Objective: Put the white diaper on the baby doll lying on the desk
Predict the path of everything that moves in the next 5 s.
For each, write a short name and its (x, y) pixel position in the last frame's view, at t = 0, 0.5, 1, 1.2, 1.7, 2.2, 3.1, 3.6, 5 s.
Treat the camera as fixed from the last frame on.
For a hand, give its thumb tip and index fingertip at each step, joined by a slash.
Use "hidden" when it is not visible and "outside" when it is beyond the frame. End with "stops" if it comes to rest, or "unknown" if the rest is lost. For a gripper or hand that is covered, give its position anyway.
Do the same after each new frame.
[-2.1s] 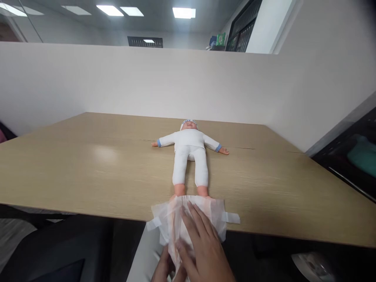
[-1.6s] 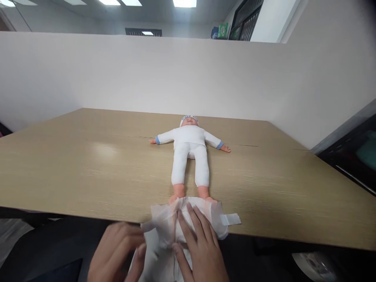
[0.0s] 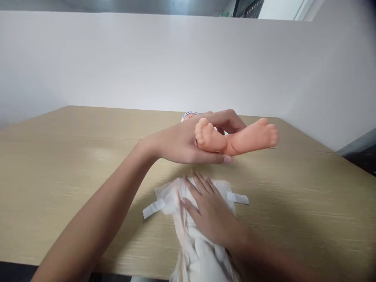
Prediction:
baby doll in white outfit: (203, 135) (204, 129) (188, 129) (195, 140) (195, 146) (193, 146) (193, 142) stops
white diaper: (199, 231) (198, 219) (197, 205) (197, 198) (197, 198) (197, 198) (195, 178) (194, 145) (197, 153)
left hand: (233, 160)/(243, 139) (221, 151)/(235, 131) (219, 165)/(229, 144) (220, 188)/(229, 172) (169, 207)/(180, 188) (154, 211)/(179, 194) (177, 177)/(177, 179) (185, 128)/(178, 135) (197, 127)/(197, 130)

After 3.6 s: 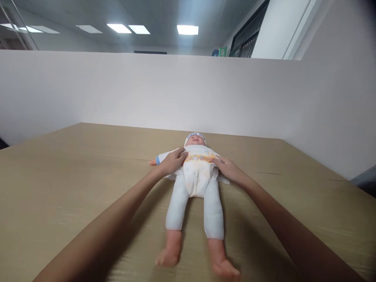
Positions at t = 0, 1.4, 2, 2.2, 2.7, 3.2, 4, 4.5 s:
white diaper: (198, 172) (202, 186) (199, 190) (198, 191) (199, 188) (199, 188) (198, 189) (191, 189)
left hand: (189, 152)/(183, 159) (202, 155)/(202, 156) (224, 187)/(216, 174) (223, 190)/(216, 175) (220, 184)/(220, 170) (217, 182)/(221, 167) (221, 182)/(221, 159) (166, 180)/(161, 181)
right hand: (211, 159)/(207, 164) (227, 185)/(228, 182) (227, 189)/(235, 195) (230, 180)/(235, 189) (210, 168)/(217, 177) (208, 166)/(213, 176) (221, 191)/(212, 172) (208, 177)/(201, 168)

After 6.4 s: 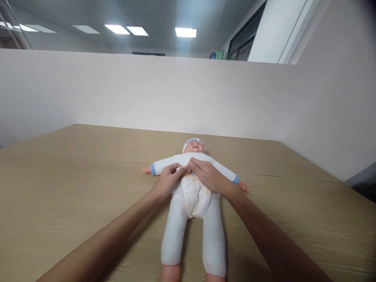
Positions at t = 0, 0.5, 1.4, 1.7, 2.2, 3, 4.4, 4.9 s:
left hand: (188, 166)/(181, 176) (185, 172)/(185, 168) (190, 226)/(180, 225) (193, 215)/(181, 220) (187, 210)/(188, 215) (187, 207)/(175, 194) (186, 198)/(183, 204) (181, 199)/(171, 191)
right hand: (189, 162)/(191, 174) (187, 169)/(196, 174) (216, 233)/(213, 238) (204, 220)/(207, 225) (206, 226)/(199, 216) (207, 210)/(216, 206) (207, 207)/(212, 218) (213, 208)/(220, 207)

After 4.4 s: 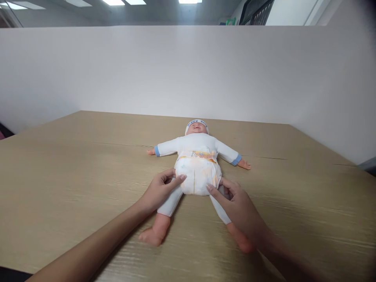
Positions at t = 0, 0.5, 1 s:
left hand: (187, 176)/(185, 182) (183, 177)/(173, 170) (171, 170)/(170, 179)
right hand: (208, 185)/(213, 194) (213, 186)/(220, 185) (220, 182)/(221, 178)

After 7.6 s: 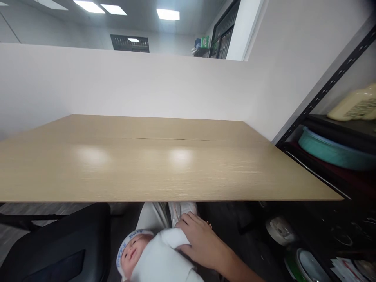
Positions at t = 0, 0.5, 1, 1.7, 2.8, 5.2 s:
baby doll in white outfit: (164, 265) (159, 264) (170, 248) (174, 182) (175, 143) (174, 139)
right hand: (179, 246)/(176, 235) (185, 243)/(174, 233) (218, 205)/(210, 189) (201, 172)/(201, 168) (193, 143)/(194, 141) unknown

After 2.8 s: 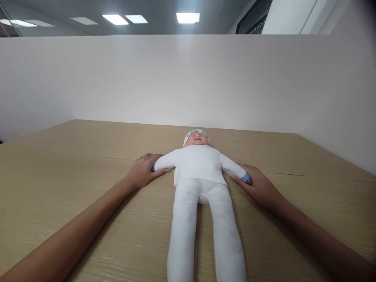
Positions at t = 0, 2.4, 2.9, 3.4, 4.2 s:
baby doll in white outfit: (200, 175) (207, 188) (207, 188) (207, 188) (204, 180)

